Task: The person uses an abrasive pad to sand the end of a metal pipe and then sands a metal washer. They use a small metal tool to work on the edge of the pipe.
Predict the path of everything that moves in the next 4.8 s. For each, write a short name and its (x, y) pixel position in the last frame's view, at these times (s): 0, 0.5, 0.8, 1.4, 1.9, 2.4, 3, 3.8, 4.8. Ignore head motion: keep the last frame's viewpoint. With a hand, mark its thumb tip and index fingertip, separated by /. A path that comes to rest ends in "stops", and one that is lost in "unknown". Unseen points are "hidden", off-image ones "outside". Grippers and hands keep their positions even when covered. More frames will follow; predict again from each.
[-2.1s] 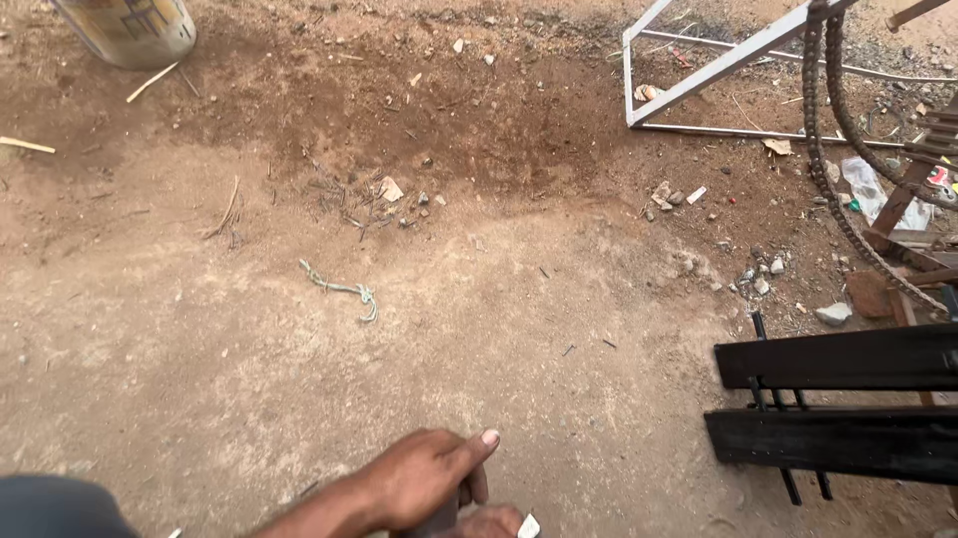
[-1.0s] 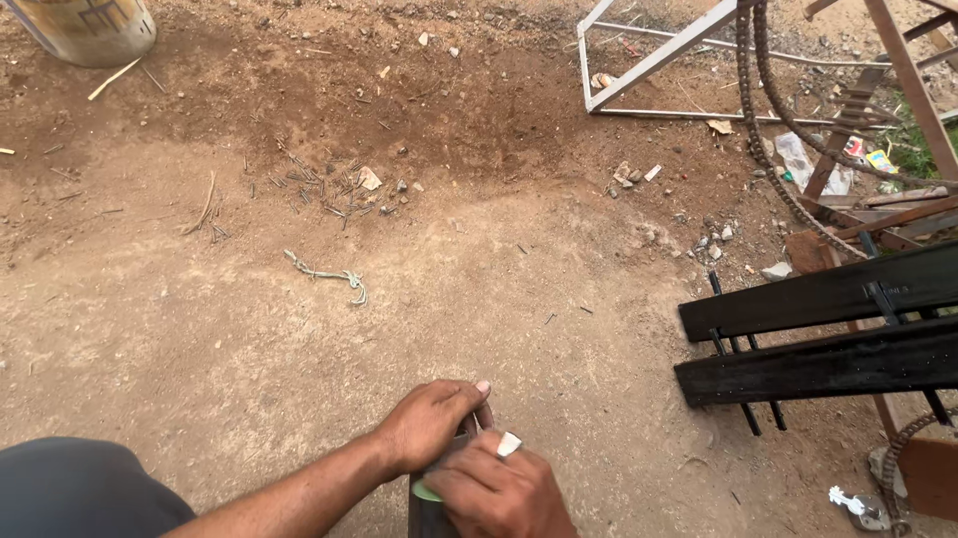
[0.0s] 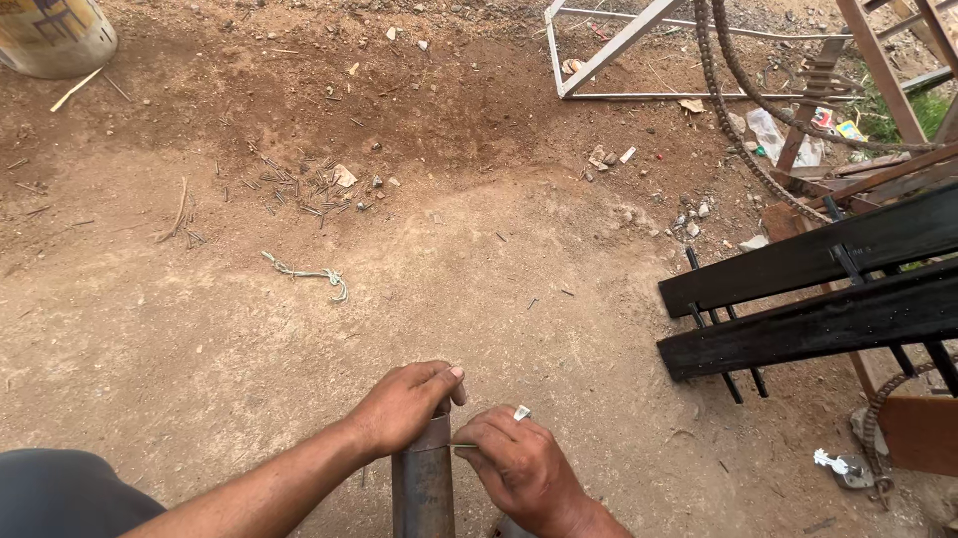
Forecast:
gray metal pipe: (424, 481) (422, 486) (421, 483) (421, 480) (422, 485) (410, 506) (431, 479) (421, 470) (411, 502)
small green abrasive disc: (470, 447) (453, 459) (455, 460) (454, 470) (488, 452) (396, 480) (426, 458) (442, 454) (462, 463)
left hand: (455, 375)/(455, 408) (460, 389)/(439, 431) (458, 388)/(448, 431) (454, 388)/(452, 428) (457, 397)/(440, 407) (437, 389)/(463, 417) (400, 472)/(436, 477) (423, 465)/(424, 458) (413, 408)/(450, 426)
right hand: (460, 451)/(465, 443) (455, 462)/(456, 456) (452, 465)/(453, 456) (443, 463)/(448, 459) (473, 454)/(474, 450) (405, 487)/(400, 472) (437, 463)/(438, 454) (449, 457)/(448, 452) (460, 468)/(457, 456)

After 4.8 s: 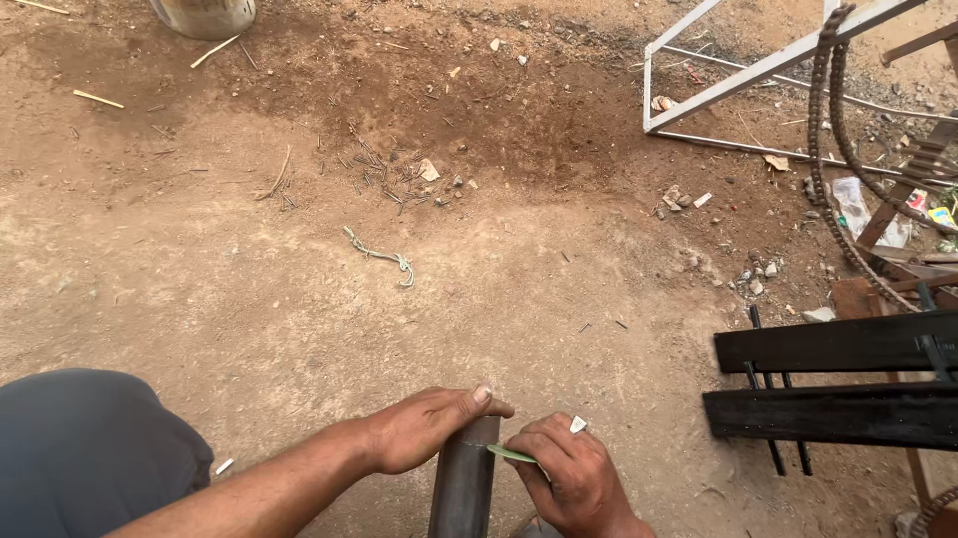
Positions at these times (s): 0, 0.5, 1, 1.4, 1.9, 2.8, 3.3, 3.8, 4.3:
gray metal pipe: (464, 478) (459, 480) (459, 480) (450, 488) (461, 475) (458, 470) (457, 480) (451, 486) (443, 487)
small green abrasive disc: (513, 454) (493, 453) (468, 450) (447, 448) (499, 456) (504, 453) (498, 455) (462, 462) (455, 462)
right hand: (509, 459)/(509, 447) (493, 459)/(499, 438) (477, 451)/(475, 443) (449, 453)/(451, 436) (497, 452)/(494, 440) (506, 450)/(502, 441) (485, 456)/(489, 449) (471, 463)/(471, 453) (468, 465)/(465, 454)

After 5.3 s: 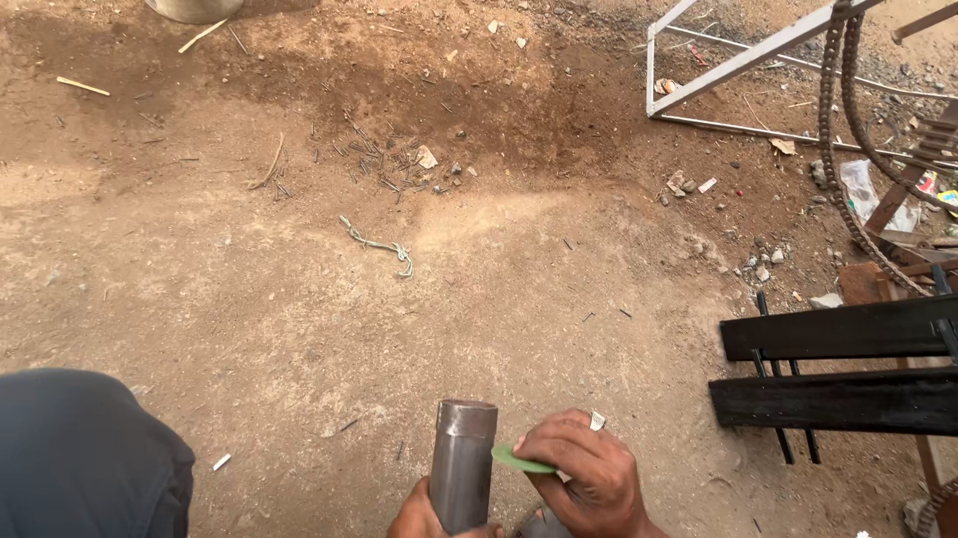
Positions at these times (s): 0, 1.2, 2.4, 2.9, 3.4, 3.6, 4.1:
gray metal pipe: (463, 466) (452, 475) (452, 463) (463, 434) (467, 428) stops
small green abrasive disc: (524, 460) (483, 454) (501, 455) (539, 455) (531, 437) (534, 431) hidden
left hand: (488, 509)/(474, 476) (455, 393)/(479, 405) (446, 390)/(476, 403) (432, 352)/(486, 400) (440, 379)/(478, 404) (431, 380)/(484, 415) (435, 375)/(490, 414)
right hand: (516, 459)/(515, 451) (478, 458)/(474, 440) (489, 453)/(496, 442) (529, 455)/(531, 444) (537, 430)/(533, 424) (544, 430)/(540, 421) (518, 433)/(517, 435)

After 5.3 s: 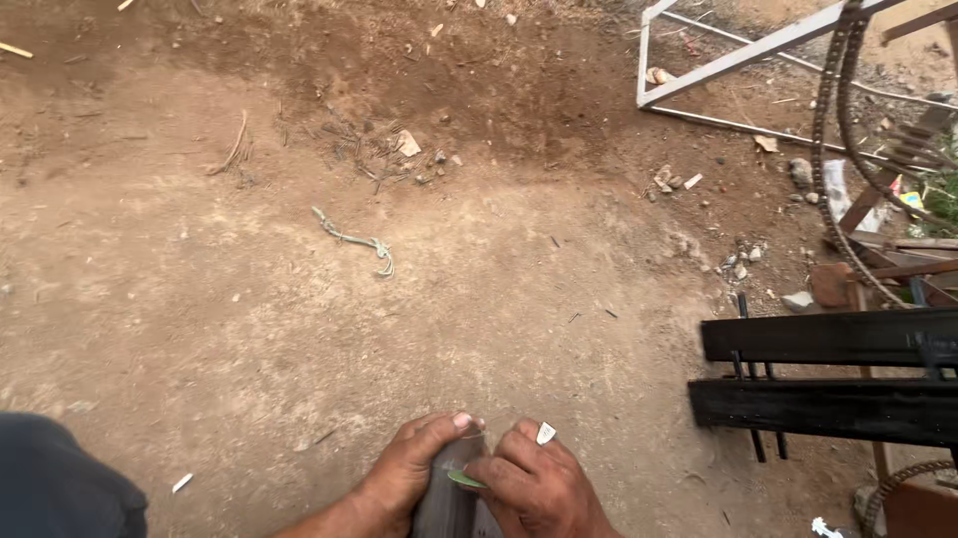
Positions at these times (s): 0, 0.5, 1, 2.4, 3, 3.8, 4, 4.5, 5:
gray metal pipe: (448, 490) (477, 482) (477, 492) (473, 491) (467, 489) (475, 496) (465, 519) (464, 506) (474, 488)
small green abrasive disc: (467, 480) (551, 480) (523, 489) (517, 507) (510, 483) (515, 503) (458, 502) (469, 485) (557, 481)
left hand: (470, 425)/(483, 437) (486, 415)/(505, 431) (434, 421)/(505, 461) (417, 440)/(471, 488) (478, 417)/(495, 433) (479, 425)/(499, 437) (478, 429)/(498, 437) (474, 423)/(494, 432) (461, 393)/(504, 423)
right hand: (488, 492)/(481, 477) (535, 474)/(539, 473) (521, 499)/(525, 479) (515, 508)/(519, 493) (516, 491)/(509, 475) (507, 504)/(503, 481) (486, 507)/(480, 492) (484, 499)/(483, 482) (541, 480)/(547, 471)

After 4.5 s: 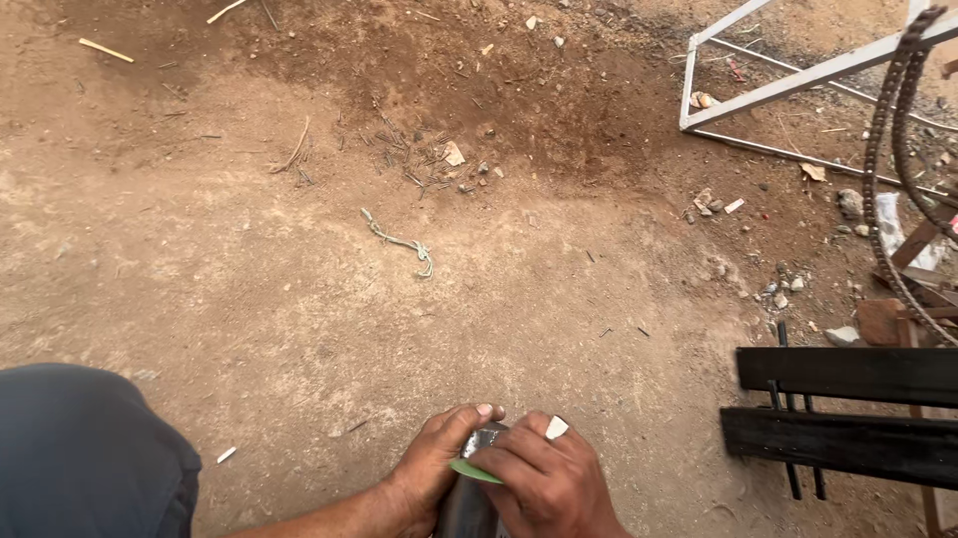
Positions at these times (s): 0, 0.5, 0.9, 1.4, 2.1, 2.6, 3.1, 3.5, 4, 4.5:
gray metal pipe: (470, 493) (481, 476) (478, 476) (479, 473) (475, 484) (481, 487) (487, 489) (479, 483) stops
small green abrasive disc: (477, 471) (563, 473) (518, 482) (517, 494) (571, 473) (570, 487) (540, 483) (518, 489) (471, 466) (530, 489)
left hand: (483, 413)/(501, 424) (472, 383)/(512, 415) (457, 382)/(514, 431) (458, 383)/(507, 432) (460, 383)/(513, 427) (508, 426)/(518, 425) (520, 431)/(506, 422) (467, 379)/(520, 427) (463, 385)/(503, 426) (464, 389)/(506, 432)
right hand: (491, 485)/(491, 468) (546, 472)/(553, 463) (514, 486)/(517, 470) (508, 486)/(508, 462) (559, 475)/(560, 460) (551, 485)/(556, 469) (535, 485)/(540, 470) (511, 487)/(524, 481) (479, 484)/(477, 468) (533, 489)/(532, 477)

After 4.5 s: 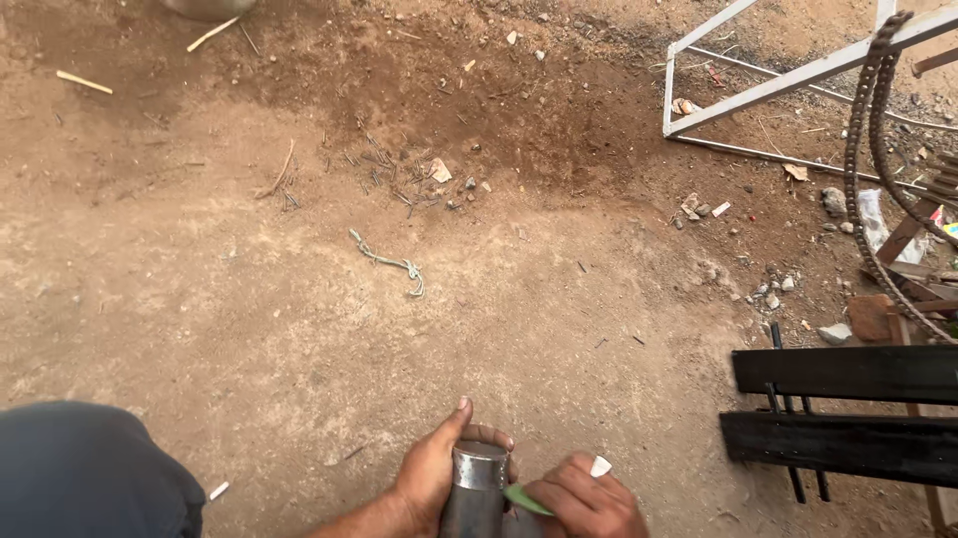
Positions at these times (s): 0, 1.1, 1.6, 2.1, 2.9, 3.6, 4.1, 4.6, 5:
small green abrasive disc: (528, 501) (574, 488) (532, 491) (523, 486) (543, 436) (518, 451) (559, 408) (572, 409) (649, 401)
left hand: (462, 399)/(505, 442) (518, 459)/(518, 428) (471, 407)/(506, 428) (446, 417)/(506, 476) (488, 418)/(514, 440) (465, 419)/(501, 440) (462, 421)/(494, 442) (475, 401)/(496, 406) (576, 391)/(558, 389)
right hand: (532, 500)/(531, 489) (555, 487)/(563, 478) (524, 492)/(527, 478) (518, 493)/(527, 485) (546, 453)/(538, 433) (534, 468)/(516, 443) (550, 441)/(531, 411) (578, 418)/(567, 398) (656, 414)/(648, 393)

